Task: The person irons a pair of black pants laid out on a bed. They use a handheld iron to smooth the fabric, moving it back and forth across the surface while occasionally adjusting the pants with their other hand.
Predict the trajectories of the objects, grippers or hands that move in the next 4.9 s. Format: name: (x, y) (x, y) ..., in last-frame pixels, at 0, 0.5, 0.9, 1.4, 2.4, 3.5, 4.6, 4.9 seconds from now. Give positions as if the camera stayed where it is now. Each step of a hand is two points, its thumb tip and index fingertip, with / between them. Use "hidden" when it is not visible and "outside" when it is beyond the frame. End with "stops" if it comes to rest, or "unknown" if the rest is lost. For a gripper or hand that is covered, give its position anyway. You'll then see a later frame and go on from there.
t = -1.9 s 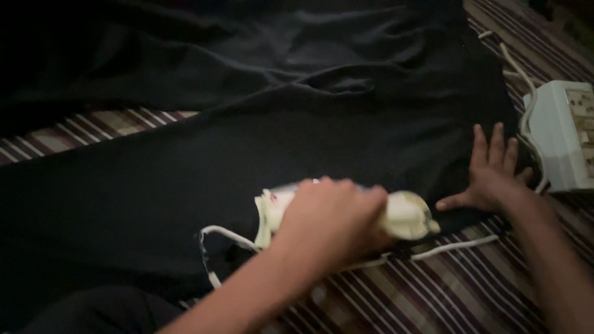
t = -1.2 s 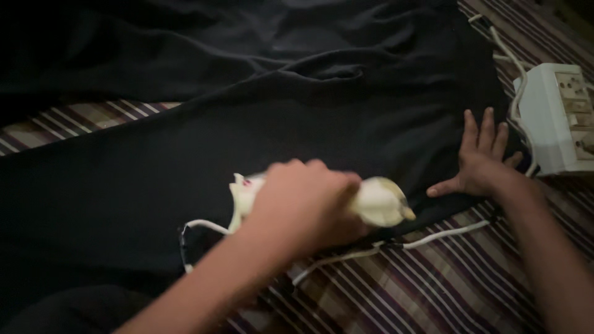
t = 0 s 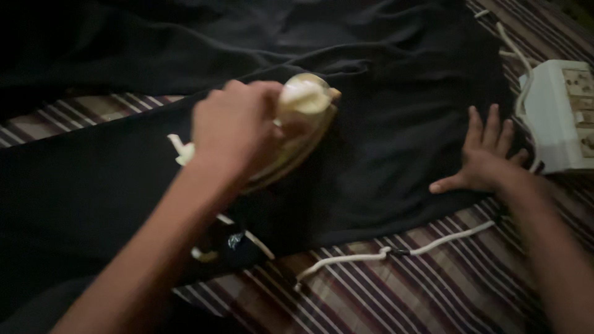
cream electric iron: (260, 141) (340, 221) (249, 140) (315, 185) (252, 142) (285, 174) (285, 166) (260, 154)
left hand: (301, 132)/(286, 110) (374, 242)/(362, 220) (278, 124)/(263, 103) (355, 195)/(331, 174) (290, 125)/(273, 99) (326, 178)/(312, 139) (323, 161)/(310, 127) (293, 140)/(284, 117)

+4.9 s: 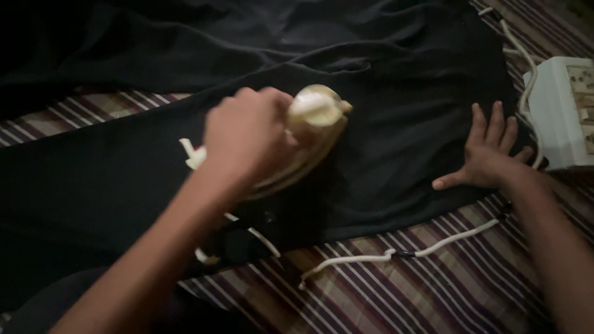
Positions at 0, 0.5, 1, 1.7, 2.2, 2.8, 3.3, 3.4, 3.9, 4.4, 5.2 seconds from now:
cream electric iron: (269, 148) (291, 159) (322, 197) (283, 163) (289, 160) (321, 200) (222, 130) (222, 134) (237, 124) (235, 193) (377, 107)
left hand: (302, 135)/(293, 112) (328, 151)/(312, 130) (366, 208)/(343, 195) (318, 159)/(310, 127) (323, 146)/(314, 117) (364, 212)/(342, 203) (240, 113)/(235, 90) (249, 121)/(243, 97) (262, 115)/(253, 91) (266, 211)/(250, 189) (412, 97)/(399, 92)
right hand: (435, 189)/(483, 108) (434, 188)/(483, 108) (434, 190)/(483, 108) (431, 190)/(477, 109) (432, 189)/(480, 109) (431, 188)/(477, 108) (396, 189)/(407, 89) (376, 200)/(373, 98) (358, 205)/(368, 114) (350, 195)/(377, 115) (409, 158)/(454, 123)

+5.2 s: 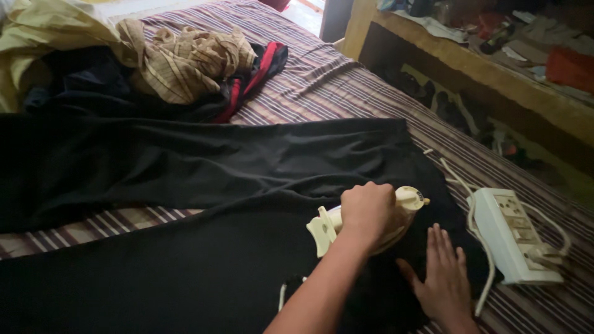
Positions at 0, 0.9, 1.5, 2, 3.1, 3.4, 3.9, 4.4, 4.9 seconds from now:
cream electric iron: (369, 223) (263, 265) (263, 265) (263, 265) (263, 265) (275, 280) (347, 248) (344, 255) (368, 208)
black pants: (255, 206) (240, 208) (243, 206) (250, 211) (271, 204) stops
left hand: (398, 211)/(386, 205) (250, 187)/(256, 180) (259, 176)/(259, 174) (261, 172)/(259, 166) (261, 174)/(243, 147) (322, 240)/(290, 236) (401, 242)/(380, 204) (401, 249)/(375, 225) (419, 196)/(400, 177)
right hand: (401, 261)/(436, 229) (363, 186)/(362, 178) (348, 174)/(350, 171) (348, 165)/(347, 163) (374, 216)/(378, 164) (398, 245)/(402, 199) (421, 248)/(433, 209) (427, 243)/(438, 201) (417, 235)/(437, 193)

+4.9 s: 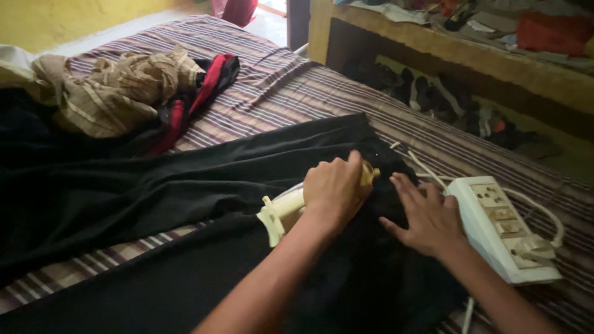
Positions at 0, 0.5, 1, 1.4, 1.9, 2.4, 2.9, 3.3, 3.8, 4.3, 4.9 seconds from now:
cream electric iron: (317, 202) (313, 224) (337, 181) (337, 201) (320, 211) (289, 256) (242, 264) (139, 300) (246, 288) (77, 313) (248, 290)
left hand: (371, 182)/(351, 165) (364, 199)/(343, 187) (374, 141)/(362, 136) (374, 163)/(367, 160) (373, 187)/(355, 172) (351, 230)/(324, 212) (292, 248)/(285, 208) (206, 264)/(184, 240) (309, 270)/(285, 251) (148, 265)/(118, 249) (314, 268)/(287, 251)
right hand: (382, 221)/(397, 176) (383, 217)/(398, 171) (389, 216)/(403, 165) (401, 203)/(416, 166) (407, 207)/(404, 177) (411, 208)/(406, 181) (409, 206)/(404, 178) (317, 257)/(320, 216) (357, 242)/(361, 209) (340, 241)/(346, 208) (373, 220)/(399, 195)

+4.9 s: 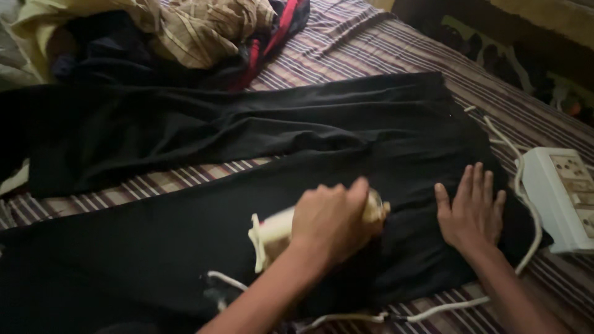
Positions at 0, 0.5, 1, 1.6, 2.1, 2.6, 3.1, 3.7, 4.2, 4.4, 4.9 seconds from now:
cream electric iron: (317, 230) (314, 194) (156, 230) (24, 267) (146, 250) (285, 193) (305, 215) (358, 192) (209, 254) (219, 249) (368, 185)
left hand: (382, 221)/(354, 202) (374, 185)/(344, 165) (215, 203)/(165, 200) (102, 226)/(40, 242) (215, 222)/(175, 220) (339, 183)/(324, 147) (367, 191)/(353, 188) (442, 157)/(411, 163) (253, 246)/(228, 217) (258, 244)/(231, 226) (407, 179)/(389, 166)
right hand: (435, 187)/(468, 165) (435, 189)/(462, 167) (361, 198)/(385, 167) (311, 228)/(327, 182) (336, 231)/(347, 190) (422, 189)/(426, 175) (420, 182)/(431, 171) (447, 177)/(452, 165) (425, 253)/(455, 192) (430, 253)/(442, 217) (454, 250)/(465, 239)

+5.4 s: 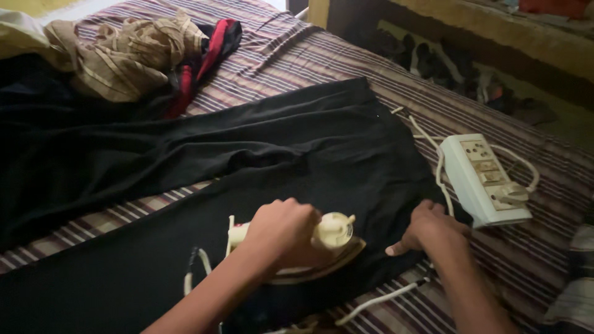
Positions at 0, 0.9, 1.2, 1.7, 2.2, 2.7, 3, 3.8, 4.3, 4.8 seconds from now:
cream electric iron: (293, 247) (348, 198) (344, 183) (318, 227) (345, 210) (297, 265) (318, 261) (241, 305) (369, 234) (238, 273)
left hand: (334, 251)/(307, 234) (380, 208)/(366, 185) (383, 175)/(360, 165) (347, 238)/(333, 217) (397, 196)/(370, 191) (341, 252)/(317, 245) (370, 249)/(338, 244) (283, 300)/(261, 279) (417, 226)/(395, 219) (278, 271)/(256, 249)
right hand: (390, 251)/(427, 210) (400, 258)/(428, 192) (399, 258)/(432, 193) (412, 259)/(428, 189) (455, 219)/(444, 205) (440, 210)/(435, 188) (424, 170)/(420, 159) (421, 136)/(427, 129) (404, 138)/(405, 132) (397, 137)/(401, 131)

